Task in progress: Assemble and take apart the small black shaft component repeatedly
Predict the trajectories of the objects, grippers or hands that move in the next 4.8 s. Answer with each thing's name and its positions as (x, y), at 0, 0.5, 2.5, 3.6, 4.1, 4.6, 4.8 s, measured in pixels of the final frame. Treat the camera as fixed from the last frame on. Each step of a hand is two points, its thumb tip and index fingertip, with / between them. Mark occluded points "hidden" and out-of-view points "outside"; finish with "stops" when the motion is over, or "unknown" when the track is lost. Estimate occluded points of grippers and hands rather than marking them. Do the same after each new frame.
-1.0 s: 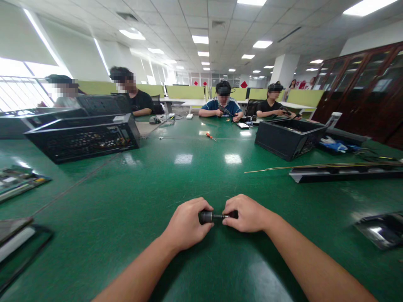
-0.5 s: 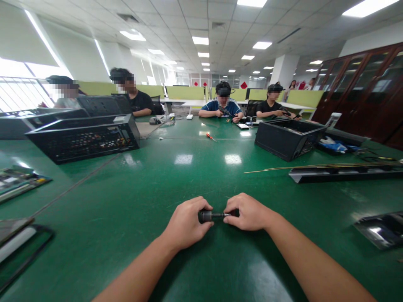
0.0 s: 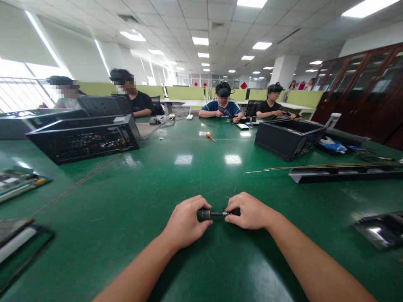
black shaft with silver collar: (207, 215) (207, 214) (87, 242) (87, 242) (146, 221) (180, 209) (190, 206)
small black spring sleeve: (234, 212) (234, 212) (227, 231) hidden hidden hidden hidden
left hand: (208, 222)/(210, 213) (207, 221)/(210, 213) (189, 245)/(192, 220) unknown
right hand: (226, 220)/(226, 219) (228, 220)/(226, 218) (235, 242)/(222, 237) (244, 250)/(220, 241) (244, 252)/(219, 241) (238, 248)/(215, 231) (224, 226)/(216, 204)

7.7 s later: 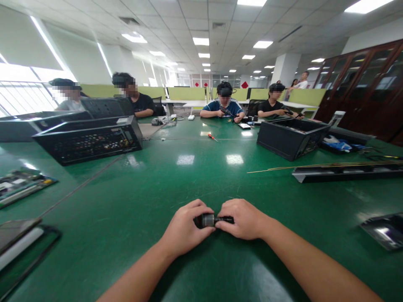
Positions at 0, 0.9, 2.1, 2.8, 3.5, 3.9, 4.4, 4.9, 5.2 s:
small black spring sleeve: (225, 220) (226, 219) (228, 220) (228, 218) (229, 217) (229, 217) (231, 215) (231, 214) (234, 213)
left hand: (211, 226)/(216, 218) (210, 226)/(215, 217) (210, 227)/(215, 218) (210, 227)/(215, 216) (211, 226)/(214, 214) (210, 225)/(213, 213) (209, 223)/(212, 211) (208, 221)/(211, 209) (208, 220)/(211, 208)
right hand: (217, 225)/(221, 225) (218, 225)/(222, 225) (220, 227)/(222, 227) (221, 226)/(223, 225) (222, 224)/(223, 223) (223, 223)/(224, 222) (223, 222)/(224, 221) (224, 220)/(225, 220) (225, 219)/(226, 219)

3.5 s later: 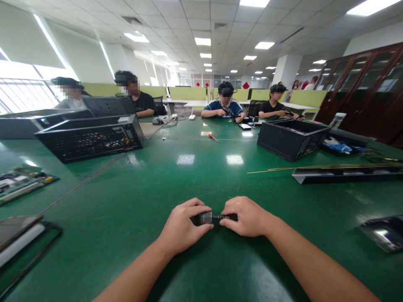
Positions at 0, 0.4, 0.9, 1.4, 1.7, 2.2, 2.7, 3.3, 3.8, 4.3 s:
black shaft with silver collar: (207, 217) (206, 216) (206, 215) (205, 214) (205, 212) (204, 212) (205, 212) (202, 208) (126, 214) (100, 239)
small black spring sleeve: (229, 216) (229, 216) (230, 215) (231, 214) (233, 213) (234, 212) (235, 211) (237, 213) (239, 209) (233, 210)
left hand: (210, 225)/(213, 213) (210, 224)/(212, 212) (208, 222)/(212, 211) (207, 220)/(211, 209) (207, 219)/(210, 208) (207, 218)/(210, 207) (207, 218)/(210, 207) (205, 214)/(207, 203) (135, 217)/(131, 213) (104, 231)/(89, 215)
right hand: (221, 223)/(223, 223) (222, 222)/(223, 222) (223, 221)/(224, 221) (224, 220)/(225, 219) (225, 218)/(226, 218) (225, 218)/(226, 218) (226, 217)/(228, 217) (230, 220)/(233, 221) (236, 217)/(243, 219) (227, 224)/(227, 219)

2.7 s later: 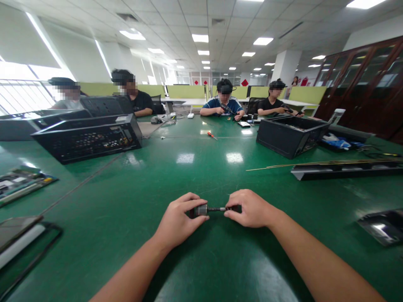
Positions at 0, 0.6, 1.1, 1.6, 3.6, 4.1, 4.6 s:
black shaft with silver collar: (204, 210) (201, 205) (125, 213) (99, 239) (95, 235) (201, 204) (206, 212)
small black spring sleeve: (234, 208) (236, 210) (238, 206) (232, 207) hidden hidden (222, 213)
left hand: (206, 216)/(209, 205) (204, 211)/(205, 201) (135, 216)/(130, 212) (103, 230)/(88, 215) (105, 240)/(98, 233) (202, 210)/(204, 202) (209, 220)/(214, 206)
right hand: (225, 214)/(227, 214) (229, 217)/(232, 219) (235, 214)/(242, 216) (226, 221)/(226, 216) (237, 247)/(216, 227) (223, 221)/(219, 186) (218, 224)/(215, 214)

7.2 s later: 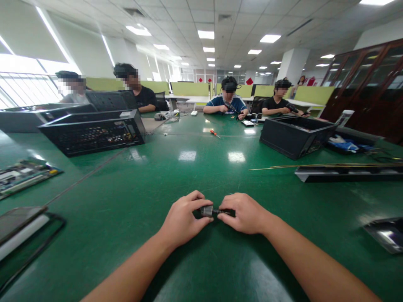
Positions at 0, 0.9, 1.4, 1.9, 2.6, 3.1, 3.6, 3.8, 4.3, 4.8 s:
small black spring sleeve: (227, 212) (227, 210) (228, 211) (228, 210) (229, 209) (229, 208) (230, 207) stops
right hand: (219, 218)/(220, 217) (219, 216)/(219, 215) (220, 215)/(221, 214) (220, 215)/(221, 214) (221, 214)/(222, 213) (222, 213)/(222, 212) (224, 212)/(223, 210) stops

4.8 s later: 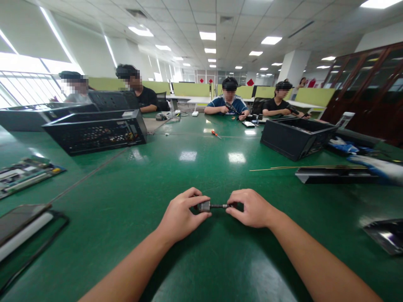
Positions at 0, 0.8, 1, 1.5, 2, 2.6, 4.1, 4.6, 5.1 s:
black shaft with silver collar: (206, 206) (206, 205) (205, 205) (199, 193) (114, 208) (108, 222) (108, 222) (109, 211) (110, 203)
small black spring sleeve: (234, 206) (235, 204) (235, 204) (245, 219) (244, 219) (227, 227) hidden hidden hidden
left hand: (208, 213)/(211, 202) (207, 211)/(211, 200) (207, 212)/(211, 200) (205, 198)/(204, 191) (121, 213)/(118, 206) (179, 226)/(180, 205) unknown
right hand: (228, 211)/(228, 210) (229, 211)/(229, 210) (230, 210)/(230, 209) (247, 225)/(250, 227) (246, 226)/(247, 226) (229, 237)/(223, 232) (222, 246)/(209, 230) stops

